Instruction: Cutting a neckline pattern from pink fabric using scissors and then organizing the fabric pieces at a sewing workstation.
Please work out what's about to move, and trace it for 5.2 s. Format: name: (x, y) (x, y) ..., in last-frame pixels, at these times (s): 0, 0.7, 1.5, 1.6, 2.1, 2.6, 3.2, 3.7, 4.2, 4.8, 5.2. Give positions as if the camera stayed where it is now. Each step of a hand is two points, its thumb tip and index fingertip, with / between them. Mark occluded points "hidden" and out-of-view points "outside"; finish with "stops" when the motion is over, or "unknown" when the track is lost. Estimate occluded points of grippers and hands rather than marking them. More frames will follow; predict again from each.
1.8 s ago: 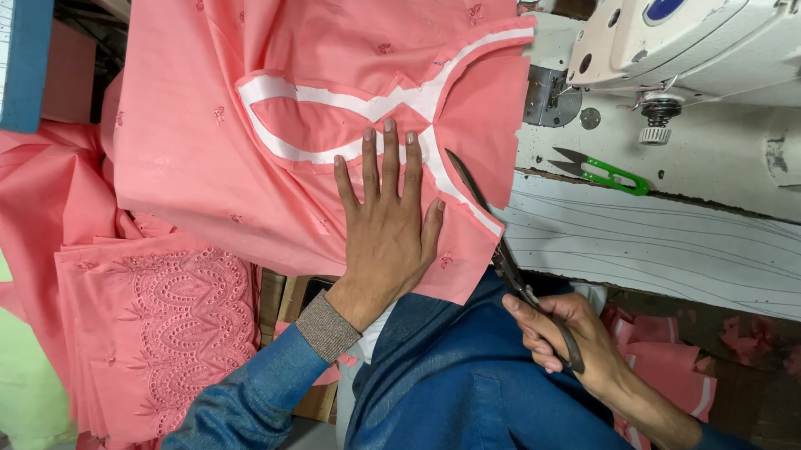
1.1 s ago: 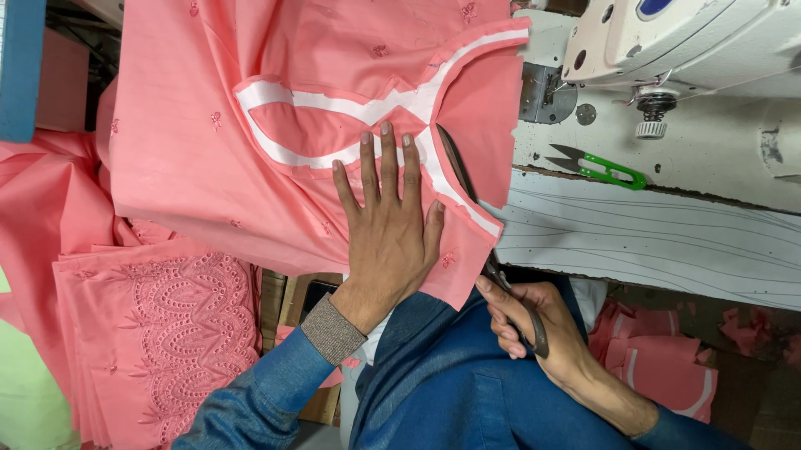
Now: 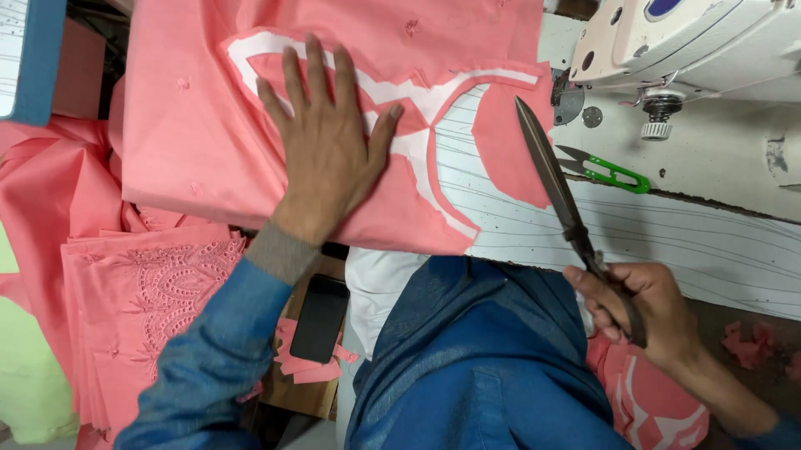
large dark tailor's scissors: (576, 234) (594, 260) (570, 269) (559, 268) (536, 266) (533, 272) (522, 274) (505, 277) (495, 285) (493, 287) (493, 278)
pink fabric panel with white neckline trim: (325, 106) (326, 117) (327, 117) (326, 117) stops
left hand: (402, 104)/(338, 48) (461, 243)/(437, 212) (447, 193)/(435, 194) (446, 194)/(434, 195) (446, 197)/(434, 199) (445, 195)/(432, 198) (458, 208)/(439, 182) (441, 193)/(431, 192) stops
right hand: (570, 279)/(589, 314) (603, 298)/(650, 328) (584, 298)/(635, 338) (567, 299)/(617, 339) (542, 303)/(592, 332) (537, 305)/(582, 345) (528, 309)/(560, 347) (504, 309)/(528, 354) (495, 318)/(514, 362) (491, 318)/(512, 361) (492, 311)/(515, 351)

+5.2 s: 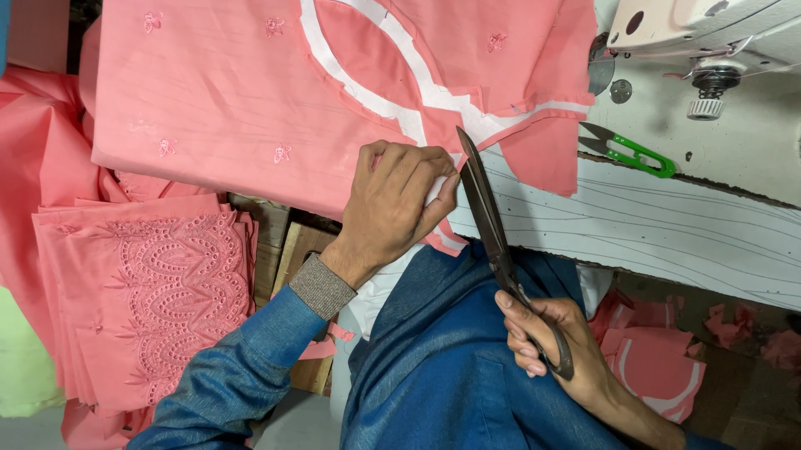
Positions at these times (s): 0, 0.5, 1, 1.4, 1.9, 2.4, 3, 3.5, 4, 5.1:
large dark tailor's scissors: (504, 265) (498, 258) (496, 256) (494, 262) (581, 215) (564, 169) (554, 182) (547, 198) (498, 225) (492, 253)
pink fabric panel with white neckline trim: (325, 85) (325, 85) (324, 87) (324, 88) (314, 97) (309, 104) (309, 105) (310, 103) (312, 112) (309, 111)
left hand: (458, 172)/(446, 168) (458, 171)/(446, 169) (458, 171)/(446, 169) (458, 172)/(446, 168) (430, 186)/(418, 184) (425, 192)/(415, 193) (425, 194)/(416, 193) (425, 195)/(416, 194) (425, 211)/(410, 213) (401, 214)/(397, 213)
right hand: (502, 299)/(524, 341) (493, 290)/(514, 333) (493, 290)/(512, 335) (490, 293)/(511, 340) (601, 255)/(644, 279) (591, 204)/(637, 218) (569, 214)/(640, 223) (560, 230)/(621, 257) (500, 273)/(537, 284) (502, 298)/(503, 322)

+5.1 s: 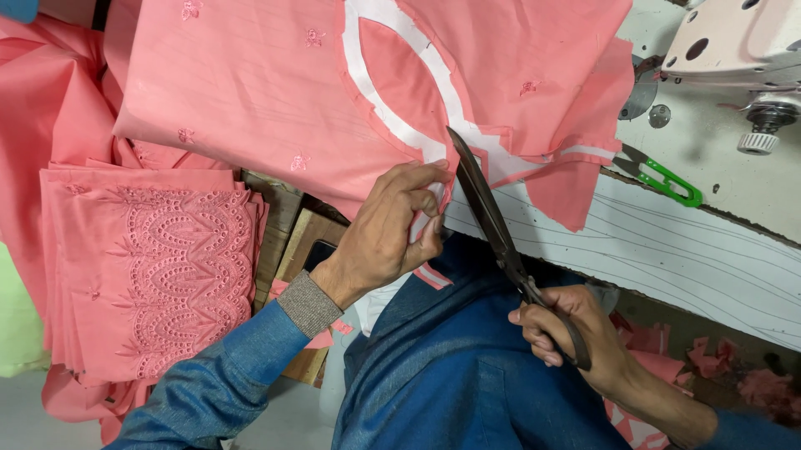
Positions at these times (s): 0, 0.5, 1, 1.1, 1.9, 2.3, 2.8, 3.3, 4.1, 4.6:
large dark tailor's scissors: (513, 262) (516, 261) (542, 256) (545, 257) (501, 249) (488, 238) (494, 249) (493, 241) (496, 228) (497, 208)
pink fabric panel with white neckline trim: (358, 98) (359, 99) (373, 94) (374, 95) (371, 94) (368, 95) stops
left hand: (435, 213)/(433, 212) (439, 212)/(433, 212) (484, 204)/(455, 156) (458, 170)/(450, 167) (452, 173)/(450, 164) (447, 179)/(453, 166) (446, 179)/(452, 166) (447, 185)/(455, 167) (445, 189)/(452, 174) (449, 194)/(453, 178)
right hand: (519, 309)/(517, 333) (524, 307)/(521, 328) (550, 307)/(573, 336) (558, 306)/(576, 330) (501, 296)/(528, 328) (479, 286)/(486, 309) (486, 303)/(502, 327) (485, 290)/(492, 316) (490, 278)/(485, 297) (496, 255)/(512, 285)

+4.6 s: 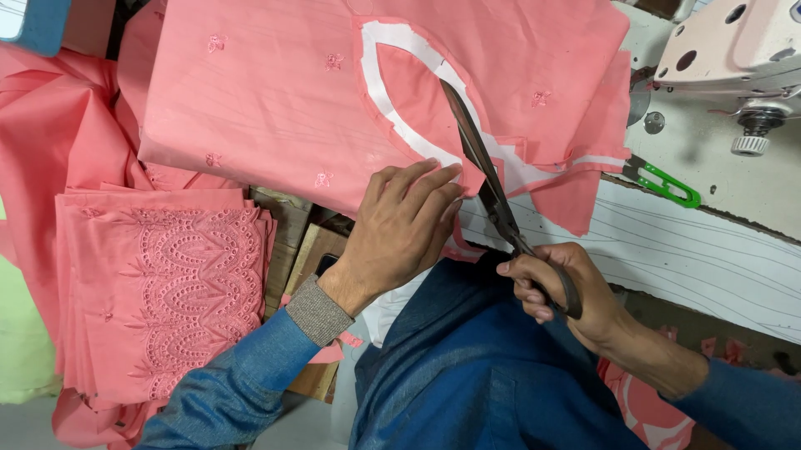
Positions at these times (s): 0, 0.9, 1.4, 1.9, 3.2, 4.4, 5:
large dark tailor's scissors: (503, 216) (513, 188) (517, 179) (531, 196) (521, 176) (520, 153) (515, 143)
left hand: (458, 204)/(461, 189) (448, 206)/(455, 194) (448, 210)/(452, 198) (429, 144)/(382, 37) (433, 156)/(379, 33) (432, 167)/(357, 31) (414, 163)/(360, 39)
right hand: (504, 262)/(522, 290) (509, 222)/(560, 263) (521, 208)/(569, 249) (540, 220)/(578, 266) (525, 209)/(571, 242) (532, 181)/(588, 210) (521, 175)/(591, 199)

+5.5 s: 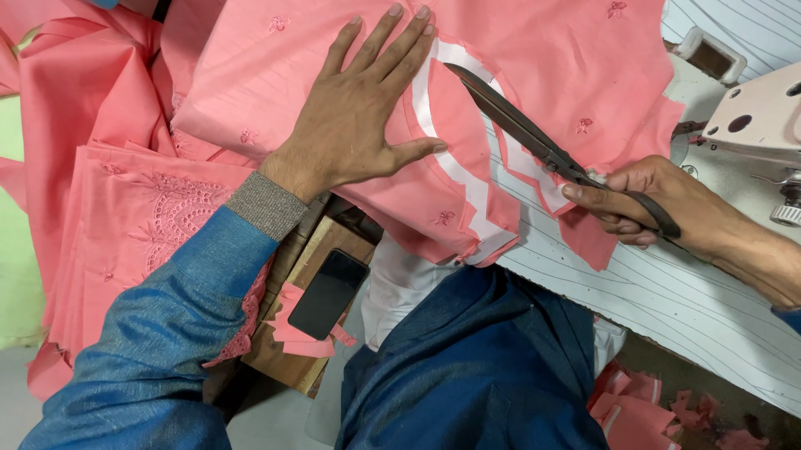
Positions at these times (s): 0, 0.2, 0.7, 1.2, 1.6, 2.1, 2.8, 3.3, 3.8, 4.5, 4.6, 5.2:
large dark tailor's scissors: (562, 161) (564, 158) (562, 156) (555, 153) (561, 160) (637, 245) (641, 288) (629, 276) (620, 246) (623, 250) (623, 250) (618, 245)
pink fabric panel with white neckline trim: (421, 117) (420, 117) (419, 116) (417, 116) (419, 117) (426, 114) (443, 89) (440, 89) (433, 89) (433, 98) stops
left hand: (451, 147)/(432, 30) (450, 148)/(434, 30) (443, 150)/(437, 30) (442, 151)/(436, 32) (444, 152)/(437, 32) (472, 88)/outside (507, 213)/(497, 208) (510, 211)/(503, 205) (504, 205)/(502, 204) stops
right hand: (565, 196)/(629, 227) (569, 192)/(627, 232) (569, 193)/(571, 231) (557, 185)/(623, 226) (562, 192)/(623, 236) (644, 298)/(701, 325) (647, 327)/(702, 374) (631, 318)/(689, 349) (627, 283)/(691, 312) (633, 287)/(703, 303) (641, 282)/(702, 306) (630, 283)/(688, 304)

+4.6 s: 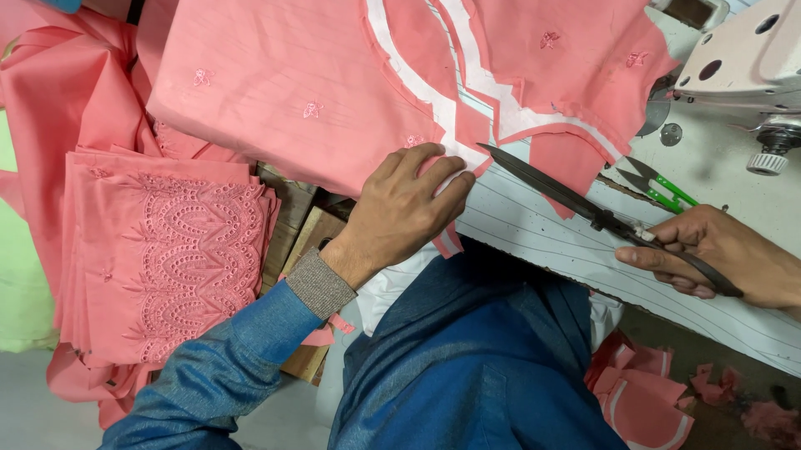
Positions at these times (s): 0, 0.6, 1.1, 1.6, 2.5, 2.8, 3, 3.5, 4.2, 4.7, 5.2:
large dark tailor's scissors: (603, 220) (598, 214) (590, 212) (590, 211) (577, 253) (524, 229) (512, 231) (502, 236) (497, 240) (517, 259) (601, 236)
left hand: (462, 178)/(462, 178) (464, 176)/(462, 181) (462, 179)/(462, 179) (462, 179)/(462, 179) (477, 165)/(473, 159) (474, 178)/(473, 162) (472, 184)/(473, 166) (470, 189)/(471, 172) (470, 191)/(471, 174) (462, 204)/(455, 202) (412, 163)/(430, 155)
right hand: (622, 251)/(685, 272) (611, 253)/(671, 271) (601, 249)/(675, 266) (601, 250)/(675, 267) (588, 298)/(636, 322) (523, 280)/(527, 301) (507, 280)/(509, 306) (496, 282)/(489, 303) (487, 288)/(488, 313) (506, 305)/(531, 333) (609, 266)/(663, 305)

